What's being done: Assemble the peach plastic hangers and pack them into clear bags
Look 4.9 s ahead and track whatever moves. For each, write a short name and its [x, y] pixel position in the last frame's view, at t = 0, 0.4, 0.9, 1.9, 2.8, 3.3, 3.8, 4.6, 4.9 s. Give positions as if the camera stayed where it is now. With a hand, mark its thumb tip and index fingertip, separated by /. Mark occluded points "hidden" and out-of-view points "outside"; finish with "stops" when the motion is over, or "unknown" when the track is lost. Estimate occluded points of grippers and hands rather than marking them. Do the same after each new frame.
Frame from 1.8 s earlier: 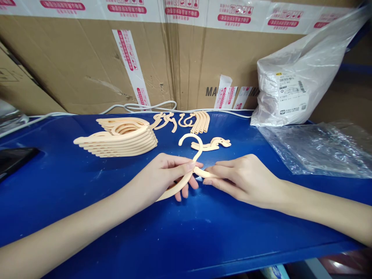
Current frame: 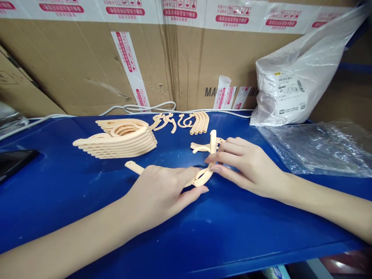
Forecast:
peach folding plastic hanger: [203, 177] [219, 171] [229, 167] [227, 162] [228, 155] [225, 156] [225, 155] [223, 150] [222, 150]
small peach hanger clip: [201, 147] [201, 147] [201, 147] [216, 148] [177, 170] [179, 171] [184, 159] [189, 168] [188, 168]
small peach hanger clip: [220, 141] [220, 141] [220, 141] [227, 141] [184, 160] stops
left hand: [205, 190]/[200, 181] [204, 187]/[199, 181] [199, 177]/[199, 174] [221, 137]/[222, 138] [178, 161]/[174, 164] [180, 171]/[176, 172] [177, 164]/[181, 168] [190, 168]/[185, 183] [188, 169]/[184, 186]
right hand: [213, 168]/[209, 165] [219, 156]/[212, 159] [228, 153]/[224, 154] [228, 178]/[229, 172] [213, 176]/[217, 174] [213, 182]/[211, 175] [215, 181]/[211, 175] [213, 174]/[204, 168] [211, 172]/[205, 167]

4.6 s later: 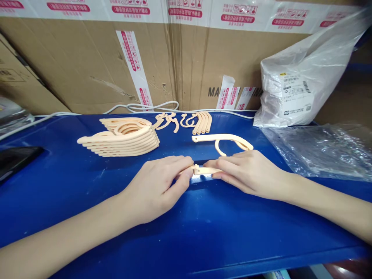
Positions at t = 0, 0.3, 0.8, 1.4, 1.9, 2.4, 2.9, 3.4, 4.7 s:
peach folding plastic hanger: [227, 151] [226, 150] [224, 154] [224, 157] [223, 158] [223, 158] [220, 156] [221, 161] [224, 163]
small peach hanger clip: [193, 168] [193, 168] [192, 174] [195, 176] hidden hidden hidden hidden [173, 160]
left hand: [193, 168]/[188, 184] [192, 170]/[187, 187] [200, 181]/[185, 182] [199, 181]/[185, 175] [196, 179]/[184, 176] [193, 179]/[185, 177] [196, 177]/[189, 178] [191, 174]/[182, 178] [194, 191]/[177, 158]
right hand: [216, 175]/[207, 168] [215, 173]/[208, 168] [213, 177]/[209, 170] [213, 182]/[209, 178] [211, 182]/[207, 179] [211, 181]/[210, 180] [213, 188]/[202, 172] [222, 153]/[216, 157] [221, 149]/[215, 144]

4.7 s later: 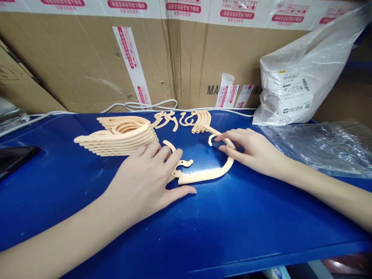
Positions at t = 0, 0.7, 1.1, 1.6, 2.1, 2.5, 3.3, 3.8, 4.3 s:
peach folding plastic hanger: [224, 161] [221, 162] [221, 162] [219, 162] [210, 165] [204, 165] [179, 162] [190, 158] [188, 160]
small peach hanger clip: [173, 159] [202, 166] [207, 171] [205, 174] [192, 161] [192, 153] [186, 147] [199, 151] [198, 152]
small peach hanger clip: [184, 164] [184, 164] [184, 164] [184, 164] [184, 164] [184, 164] [203, 160] [248, 143] [233, 154]
left hand: [194, 189]/[177, 157] [187, 183]/[206, 162] [187, 179]/[206, 164] [184, 175]/[205, 166] [181, 160]/[181, 160] [180, 159]/[181, 157] [180, 155]/[180, 147] [193, 151]/[192, 154] [188, 152]/[189, 156]
right hand: [222, 147]/[215, 142] [218, 151]/[214, 144] [216, 153]/[213, 146] [216, 161]/[210, 151] [217, 173]/[208, 160] [214, 180]/[205, 164] [206, 164]/[197, 138] [244, 116]/[245, 109] [220, 150]/[220, 148]

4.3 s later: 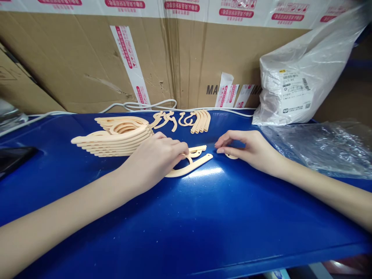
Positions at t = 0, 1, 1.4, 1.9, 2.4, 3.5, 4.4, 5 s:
peach folding plastic hanger: [185, 161] [182, 163] [193, 167] [196, 159] [198, 157] stops
small peach hanger clip: [195, 153] [189, 148] hidden hidden hidden hidden hidden hidden
small peach hanger clip: [231, 155] [233, 152] [224, 154] [224, 149] [223, 152] [223, 154] [226, 156] [225, 153]
left hand: [185, 154]/[186, 157] [180, 151]/[183, 151] [204, 180]/[197, 172] [202, 166]/[195, 170] [202, 165]/[203, 167] [199, 168]/[201, 168] [202, 168]/[203, 168] [201, 169]/[204, 165]
right hand: [218, 151]/[218, 149] [226, 158]/[227, 158] [222, 155]/[223, 155] [221, 152]/[218, 156] [221, 151]/[226, 164] [216, 159]/[224, 164] [217, 160]/[225, 163] [213, 162]/[228, 166]

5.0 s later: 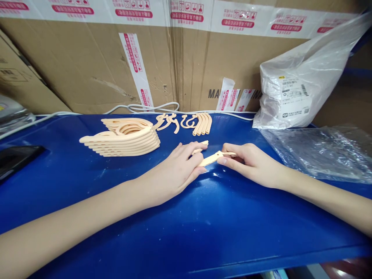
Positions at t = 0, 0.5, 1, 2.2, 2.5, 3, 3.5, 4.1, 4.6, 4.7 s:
peach folding plastic hanger: [203, 158] [202, 160] [203, 161] [201, 167] [186, 170] [189, 173] [189, 179] [194, 171] [195, 171] [199, 173]
small peach hanger clip: [228, 153] [226, 157] [225, 161] [226, 168] [220, 172] [217, 173] [204, 182] [206, 164] [201, 171] [204, 173]
left hand: [205, 168]/[207, 165] [204, 169]/[200, 174] [203, 170]/[200, 176] [202, 168]/[199, 177] [186, 162]/[192, 160] [191, 156]/[188, 147] [190, 158]/[190, 151] [194, 168]/[197, 159] [187, 162]/[200, 162] [185, 164]/[202, 160]
right hand: [217, 162]/[230, 166] [218, 162]/[226, 165] [218, 164]/[227, 165] [220, 171]/[226, 171] [224, 178]/[222, 183] [219, 199]/[228, 194] [218, 208]/[201, 195] [219, 174]/[206, 176] [219, 166]/[209, 166] [218, 165]/[211, 165]

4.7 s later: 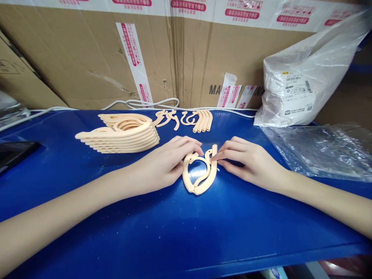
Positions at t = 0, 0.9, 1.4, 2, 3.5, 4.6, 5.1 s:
peach folding plastic hanger: [200, 170] [207, 161] [207, 160] [206, 160] [119, 120] stops
small peach hanger clip: [205, 170] [192, 167] [192, 166] [189, 165] hidden hidden hidden
left hand: [186, 161]/[204, 157] [206, 185]/[207, 140] [206, 186]/[206, 138] [199, 178]/[203, 142] [96, 108]/[117, 101] [28, 104]/[80, 120] [38, 91]/[107, 114]
right hand: [221, 162]/[212, 162] [223, 156]/[232, 167] [224, 156]/[235, 167] [224, 157]/[233, 168] [223, 160]/[212, 149] stops

